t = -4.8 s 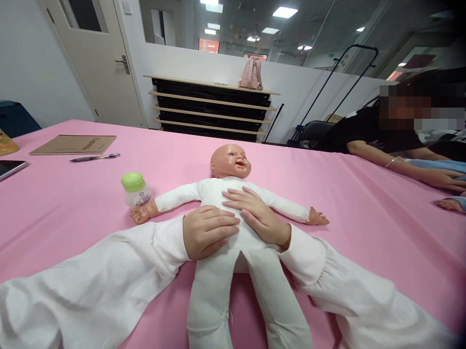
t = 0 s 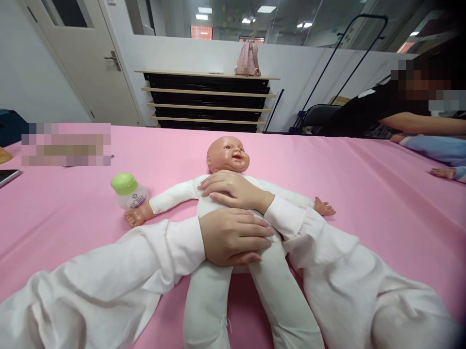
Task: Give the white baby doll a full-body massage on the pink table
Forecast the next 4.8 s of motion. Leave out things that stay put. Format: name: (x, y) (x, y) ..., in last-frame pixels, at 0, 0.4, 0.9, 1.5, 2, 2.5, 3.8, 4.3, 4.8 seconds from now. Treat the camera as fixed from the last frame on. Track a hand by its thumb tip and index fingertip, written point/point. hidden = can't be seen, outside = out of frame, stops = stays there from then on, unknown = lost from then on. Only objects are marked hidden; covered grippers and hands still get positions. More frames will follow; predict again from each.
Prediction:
left hand: (263, 258)/(269, 247) (255, 243)/(255, 241) (255, 234)/(262, 229) (259, 239)/(269, 230) (261, 253)/(269, 245) (256, 244)/(261, 239) (254, 241)/(259, 238) (253, 238)/(257, 235) (254, 237)/(258, 234)
right hand: (208, 194)/(202, 196) (216, 179)/(208, 186) (210, 178)/(205, 183) (209, 181)/(202, 186) (206, 192)/(198, 193) (210, 184)/(203, 190) (213, 177)/(216, 189) stops

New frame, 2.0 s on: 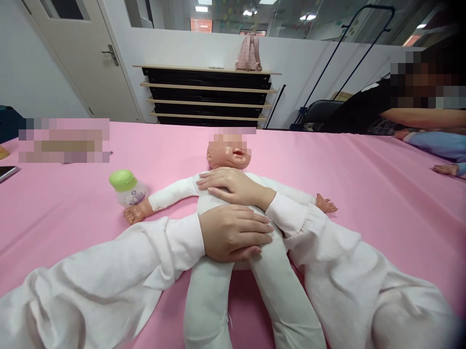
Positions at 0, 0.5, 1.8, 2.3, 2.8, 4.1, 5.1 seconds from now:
left hand: (263, 250)/(271, 241) (257, 241)/(262, 236) (256, 238)/(261, 234) (255, 235)/(259, 232) (256, 234)/(259, 231) (253, 227)/(257, 228) (253, 226)/(256, 228)
right hand: (207, 189)/(198, 189) (210, 181)/(204, 187) (213, 173)/(217, 186) (214, 173)/(216, 185) stops

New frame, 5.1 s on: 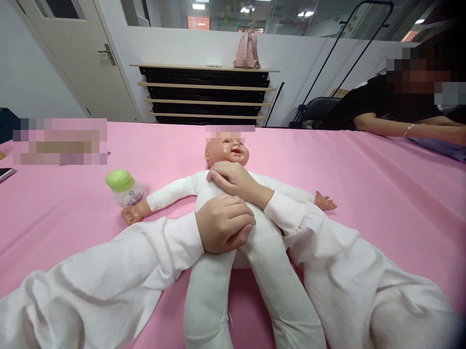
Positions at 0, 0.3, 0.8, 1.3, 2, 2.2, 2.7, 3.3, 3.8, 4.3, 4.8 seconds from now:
left hand: (251, 224)/(255, 227) (252, 224)/(254, 227) (251, 224)/(255, 226) (252, 224)/(255, 226) (252, 224)/(255, 226) (251, 224)/(254, 225) (256, 226)/(268, 220) (250, 237)/(247, 241) (262, 251)/(276, 237) (251, 249)/(241, 247) (252, 246)/(245, 246)
right hand: (211, 172)/(211, 183) (210, 171)/(212, 183) (210, 171)/(212, 183) (210, 172)/(211, 183) (211, 172)/(211, 183) (208, 175)/(206, 184) (206, 176)/(199, 178) (208, 181)/(205, 189) (205, 182)/(197, 185) (210, 176)/(205, 185) (210, 175)/(205, 184)

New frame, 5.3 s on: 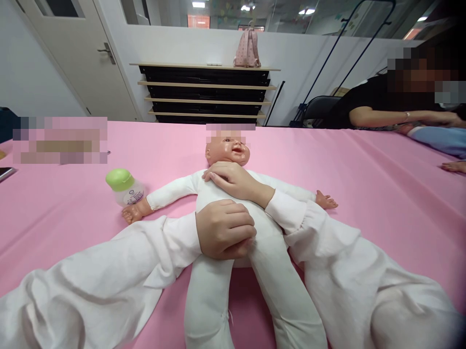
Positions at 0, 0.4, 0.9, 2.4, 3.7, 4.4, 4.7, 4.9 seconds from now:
left hand: (253, 237)/(254, 238) (252, 231)/(253, 234) (252, 244)/(247, 244) (250, 226)/(252, 230) (251, 225)/(253, 228) (248, 220)/(248, 223) (253, 237)/(253, 239) (257, 243)/(259, 241)
right hand: (210, 175)/(205, 183) (209, 174)/(204, 183) (210, 174)/(205, 182) (209, 174)/(204, 182) (209, 175)/(204, 182) (213, 169)/(214, 181) (209, 183)/(206, 188) (208, 184)/(202, 188)

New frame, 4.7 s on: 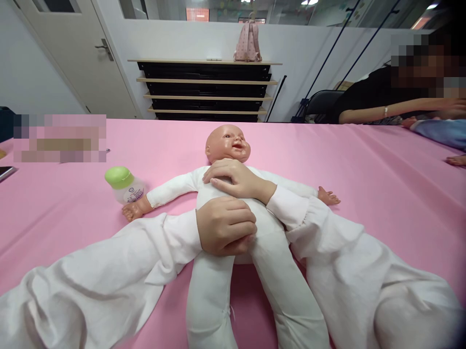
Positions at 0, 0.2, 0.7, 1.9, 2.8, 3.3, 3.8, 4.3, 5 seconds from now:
left hand: (255, 234)/(255, 236) (259, 240)/(261, 238) (253, 221)/(262, 219) (257, 230)/(262, 229) (255, 226)/(261, 228) stops

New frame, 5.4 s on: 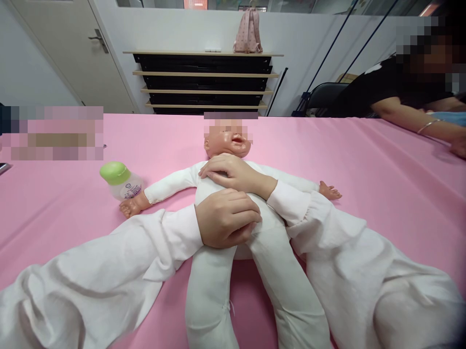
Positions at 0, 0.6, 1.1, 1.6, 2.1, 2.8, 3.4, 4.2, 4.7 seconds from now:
left hand: (256, 221)/(262, 223) (256, 222)/(261, 223) (256, 221)/(261, 224) (255, 221)/(261, 223) (255, 221)/(261, 224) (251, 214)/(249, 219) (255, 218)/(266, 215) (253, 214)/(259, 214) (252, 213)/(259, 214)
right hand: (207, 173)/(200, 180) (207, 173)/(201, 180) (207, 173)/(201, 180) (208, 173)/(200, 180) (207, 173)/(201, 180) (212, 168)/(208, 175) (210, 168)/(200, 171) (210, 167)/(201, 172) (220, 169)/(208, 169)

